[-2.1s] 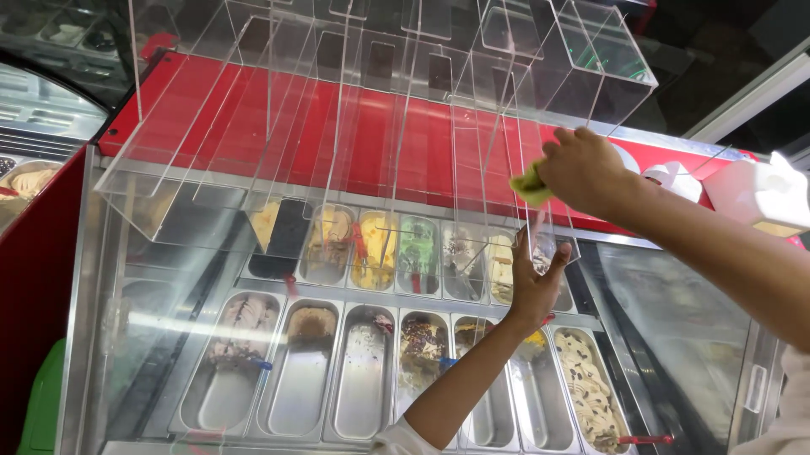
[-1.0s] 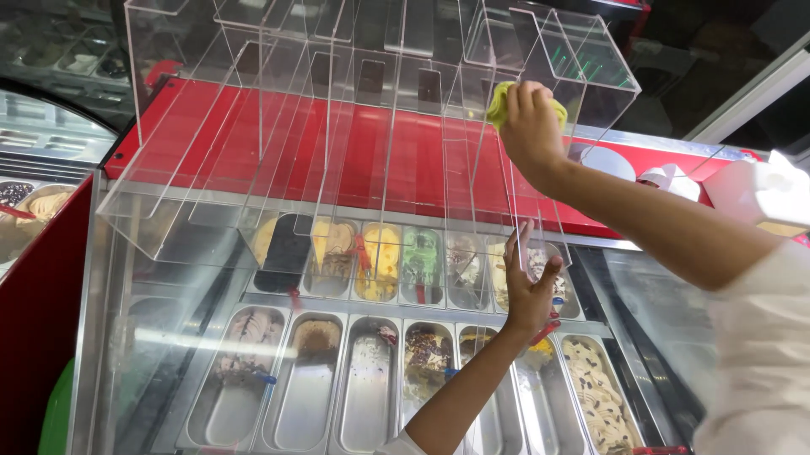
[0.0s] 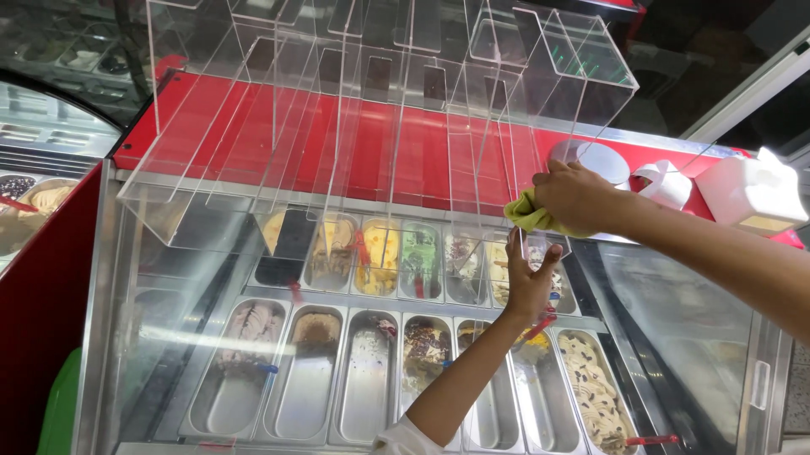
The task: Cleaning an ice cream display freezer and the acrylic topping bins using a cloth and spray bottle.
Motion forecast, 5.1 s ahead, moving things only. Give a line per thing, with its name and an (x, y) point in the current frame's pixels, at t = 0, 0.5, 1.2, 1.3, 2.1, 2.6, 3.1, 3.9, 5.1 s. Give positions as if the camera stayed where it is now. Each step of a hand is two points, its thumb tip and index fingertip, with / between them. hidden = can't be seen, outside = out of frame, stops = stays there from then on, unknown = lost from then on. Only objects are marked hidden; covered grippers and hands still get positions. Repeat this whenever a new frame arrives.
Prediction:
yellow-green cleaning cloth: (532, 212) (510, 63) (470, 68) (469, 76) (513, 141) (479, 75) (506, 90) (496, 115) (523, 146)
left hand: (558, 249)/(527, 218) (555, 240)/(533, 208) (563, 251)/(529, 210) (569, 254)/(532, 211) (539, 249)/(528, 240) (565, 261)/(534, 216) (557, 250)/(539, 218) (550, 246)/(539, 234) (544, 243)/(532, 228)
right hand: (545, 216)/(543, 199) (514, 77)/(519, 69) (469, 79)/(474, 70) (471, 84)/(467, 72) (519, 177)/(495, 162) (477, 87)/(480, 70) (513, 98)/(522, 87) (509, 147)/(515, 140) (507, 160)/(512, 150)

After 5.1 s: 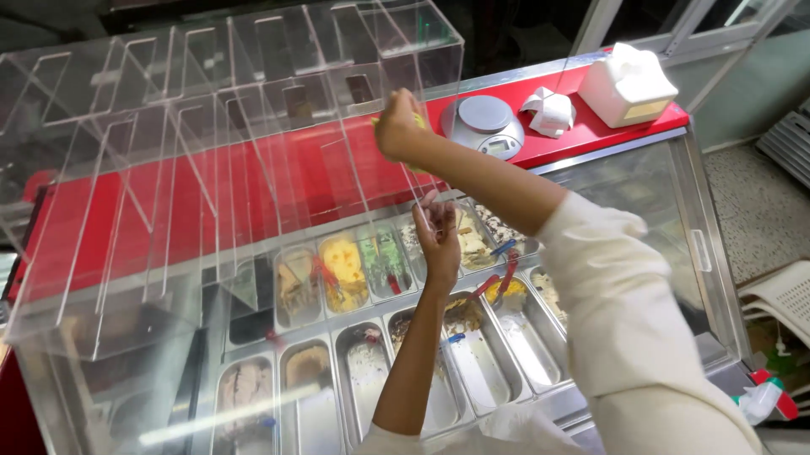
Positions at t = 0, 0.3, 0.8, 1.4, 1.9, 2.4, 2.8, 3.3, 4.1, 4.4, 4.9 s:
yellow-green cleaning cloth: (408, 124) (475, 163) (500, 367) (504, 367) (528, 383) (539, 388) (537, 388) (523, 385) (586, 261) (395, 126) (399, 40)
left hand: (450, 207)/(437, 198) (455, 202)/(441, 186) (460, 191)/(449, 177) (481, 205)/(406, 182) (441, 168)/(395, 140) (416, 165)/(400, 144) (437, 161)/(423, 162) (451, 163)/(438, 167) (437, 163)/(425, 154) (443, 168)/(414, 163) (447, 192)/(424, 173)
right hand: (398, 142)/(400, 131) (493, 195)/(490, 180) (511, 343)/(498, 339) (509, 347)/(497, 346) (534, 362)/(523, 361) (545, 367)/(532, 368) (541, 367)/(530, 369) (529, 364)/(521, 367) (586, 260)/(575, 246) (425, 131)/(419, 122) (380, 72)/(378, 45)

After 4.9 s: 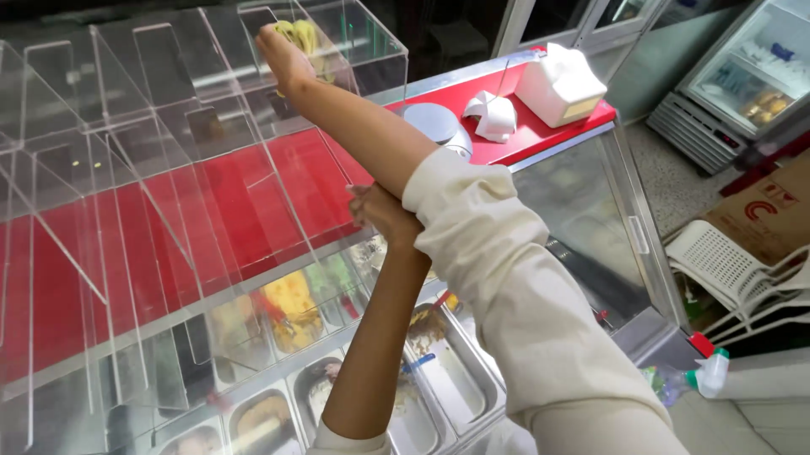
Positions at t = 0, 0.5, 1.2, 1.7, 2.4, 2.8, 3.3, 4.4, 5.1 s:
yellow-green cleaning cloth: (300, 42) (325, 86) (298, 45) (320, 88) (386, 195) (444, 329) (308, 190) (254, 107) (260, 126)
left hand: (376, 206)/(349, 188) (386, 197)/(363, 185) (368, 203)/(348, 195) (407, 182)/(404, 189) (414, 312)/(393, 295) (282, 222)/(274, 233) (260, 50)/outside (262, 51)/outside (259, 49)/outside
right hand: (284, 79)/(276, 48) (326, 154)/(326, 139) (307, 81)/(274, 57) (332, 138)/(319, 119) (422, 193)/(407, 191) (453, 329)/(437, 321) (305, 196)/(308, 181) (268, 139)/(258, 122) (271, 144)/(267, 138)

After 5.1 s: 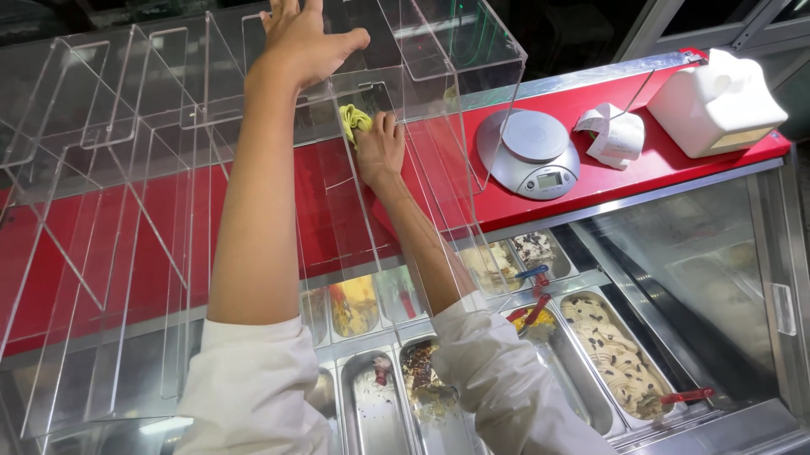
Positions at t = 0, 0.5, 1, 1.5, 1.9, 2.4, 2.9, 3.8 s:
yellow-green cleaning cloth: (354, 123) (358, 100) (380, 93) (380, 92) (388, 108) (380, 88) (386, 111) (353, 94)
right hand: (363, 144)/(359, 136) (369, 133)/(368, 118) (370, 128)/(375, 104) (370, 123)/(383, 106) (363, 123)/(372, 122) (370, 116)/(375, 107) (364, 126)/(365, 125) (359, 127)/(361, 124)

